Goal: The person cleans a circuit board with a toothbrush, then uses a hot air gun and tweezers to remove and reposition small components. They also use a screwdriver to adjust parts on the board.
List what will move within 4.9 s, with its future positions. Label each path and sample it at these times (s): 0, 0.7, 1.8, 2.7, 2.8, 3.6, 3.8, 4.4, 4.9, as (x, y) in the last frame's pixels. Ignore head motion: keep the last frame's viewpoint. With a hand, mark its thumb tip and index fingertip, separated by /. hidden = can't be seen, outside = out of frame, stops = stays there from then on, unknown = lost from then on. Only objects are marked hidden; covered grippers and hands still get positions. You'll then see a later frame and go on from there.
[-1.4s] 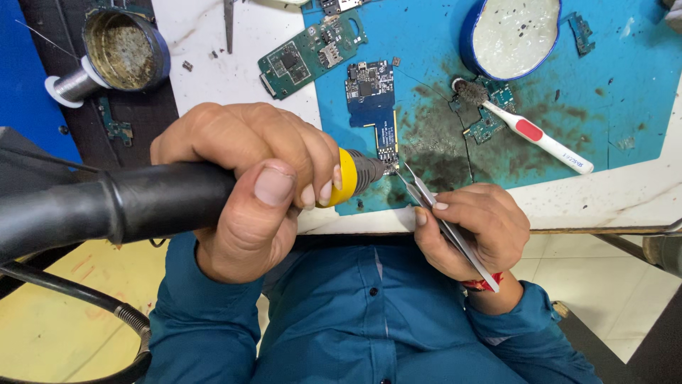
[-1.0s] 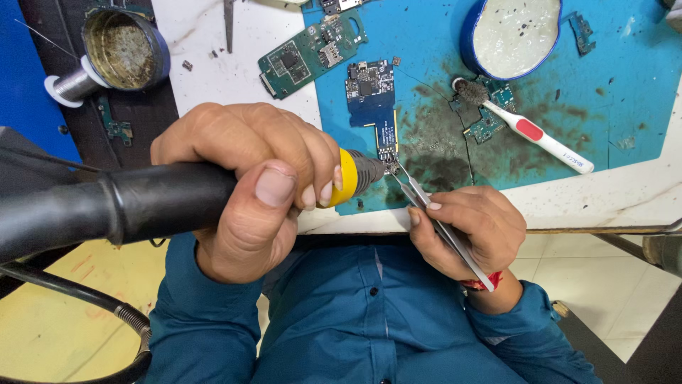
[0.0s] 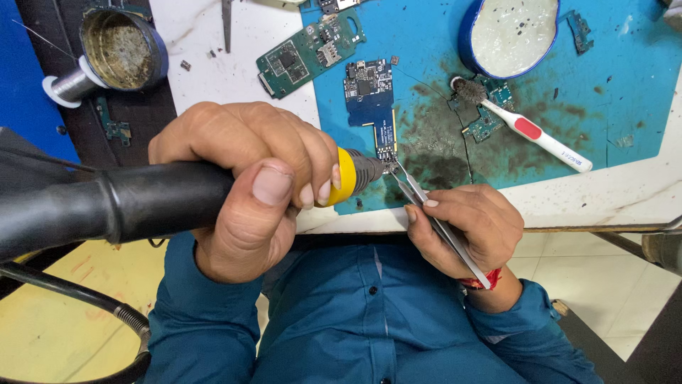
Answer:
black and yellow hot air gun: (211, 195) (209, 196) (193, 206) outside outside outside stops
metal tweezers: (439, 224) (439, 223) (457, 224) (467, 224) (466, 226) (476, 232) (481, 233) (480, 228) (475, 223)
blue L-shaped circuit board: (371, 107) (371, 107) (371, 107) (371, 107) (371, 107) (371, 107) (371, 107) (400, 188) (395, 181)
left hand: (277, 169)/(267, 188) (276, 171)/(265, 190) (251, 167)/(239, 179) outside outside (341, 181)/(381, 138) (368, 153)/(412, 103) (359, 181)/(369, 121) (360, 168)/(370, 102)
right hand: (408, 201)/(430, 203) (407, 199)/(431, 199) (433, 198)/(457, 203) (445, 198)/(462, 201) (443, 199)/(460, 199) (455, 208)/(472, 204) (463, 211)/(480, 206) (465, 216)/(482, 204) (454, 214)/(475, 198)

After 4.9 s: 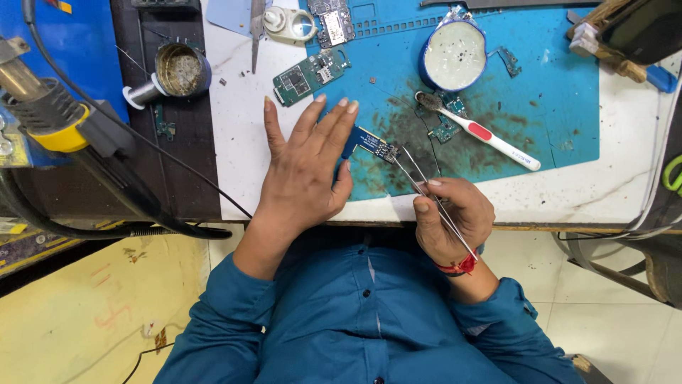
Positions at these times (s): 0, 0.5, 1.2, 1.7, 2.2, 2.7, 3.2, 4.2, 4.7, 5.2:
metal tweezers: (437, 205) (436, 186) (429, 189) (428, 185) (430, 187) (431, 187) (431, 187) (452, 189) (447, 189) (446, 190)
blue L-shaped circuit board: (354, 138) (346, 149) (348, 157) (350, 157) (349, 158) (350, 159) (350, 159) (344, 145) stops
left hand: (345, 164)/(348, 109) (351, 173)/(337, 127) (354, 176)/(342, 141) (354, 175)/(341, 146) (353, 174)/(341, 147) (353, 176)/(341, 148) (353, 176)/(341, 149) (333, 168)/(353, 142) (340, 170)/(350, 157) (343, 169)/(350, 157)
right hand: (420, 197)/(435, 184) (422, 180)/(435, 168) (412, 180)/(425, 170) (412, 177)/(426, 167) (414, 178)/(429, 170) (413, 178)/(428, 171) (413, 179)/(429, 170) (429, 186)/(438, 170) (421, 188)/(430, 172) (419, 188)/(429, 173)

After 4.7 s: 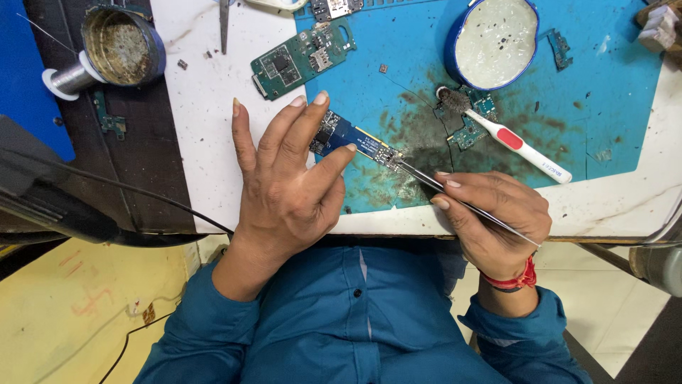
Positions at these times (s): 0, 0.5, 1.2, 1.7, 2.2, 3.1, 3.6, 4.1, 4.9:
metal tweezers: (467, 203) (466, 204) (465, 204) (464, 205) (464, 205) (522, 183) (553, 120) (542, 113) (546, 113)
right hand: (436, 198)/(448, 181) (433, 197)/(447, 182) (433, 198)/(447, 183) (433, 196)/(447, 182) (433, 196)/(447, 182) (504, 173)/(526, 162) (530, 106)/(551, 96) (519, 102)/(539, 90) (524, 103)/(542, 93)

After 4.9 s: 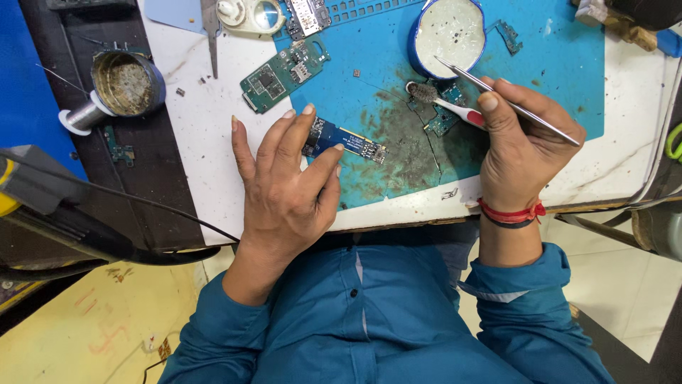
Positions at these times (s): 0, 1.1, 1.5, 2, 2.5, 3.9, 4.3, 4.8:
metal tweezers: (507, 101) (511, 104) (501, 96) (498, 137) (459, 184) (456, 184) (452, 184) (450, 186)
right hand: (487, 95)/(501, 85) (490, 97)/(506, 84) (477, 90)/(493, 77) (483, 137)/(499, 128) (431, 174)/(441, 169) (428, 174)/(439, 169) (423, 176)/(434, 170) (420, 176)/(432, 170)

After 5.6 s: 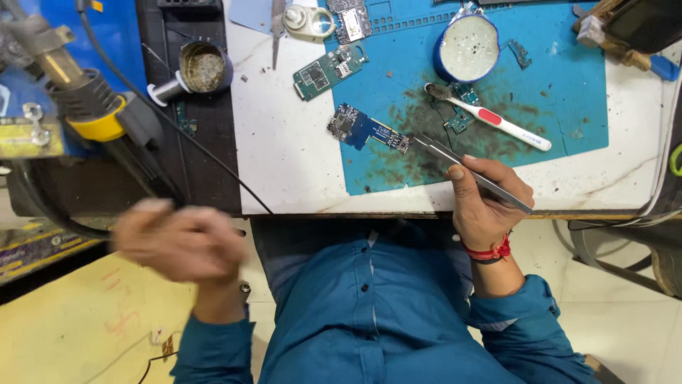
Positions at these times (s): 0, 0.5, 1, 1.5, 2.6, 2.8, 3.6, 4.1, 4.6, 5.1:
black and yellow hot air gun: (109, 132) (79, 123) (422, 205) (345, 200) (351, 63) (362, 57) (356, 85) stops
metal tweezers: (472, 175) (474, 184) (375, 230) (285, 228) (464, 187) (465, 195) (461, 197) stops
left hand: (230, 198)/(207, 193) (162, 192)/(142, 183) (370, 270)/(354, 248) (285, 293)/(239, 223) (386, 80)/(368, 93) (400, 48)/(376, 80) (411, 79)/(381, 107) (407, 77)/(383, 104) (408, 79)/(382, 103) (413, 82)/(384, 108)
right hand: (455, 167)/(466, 159) (459, 177)/(466, 163) (372, 243)/(365, 235) (314, 272)/(295, 262) (451, 183)/(461, 171) (452, 184)/(462, 176) unknown

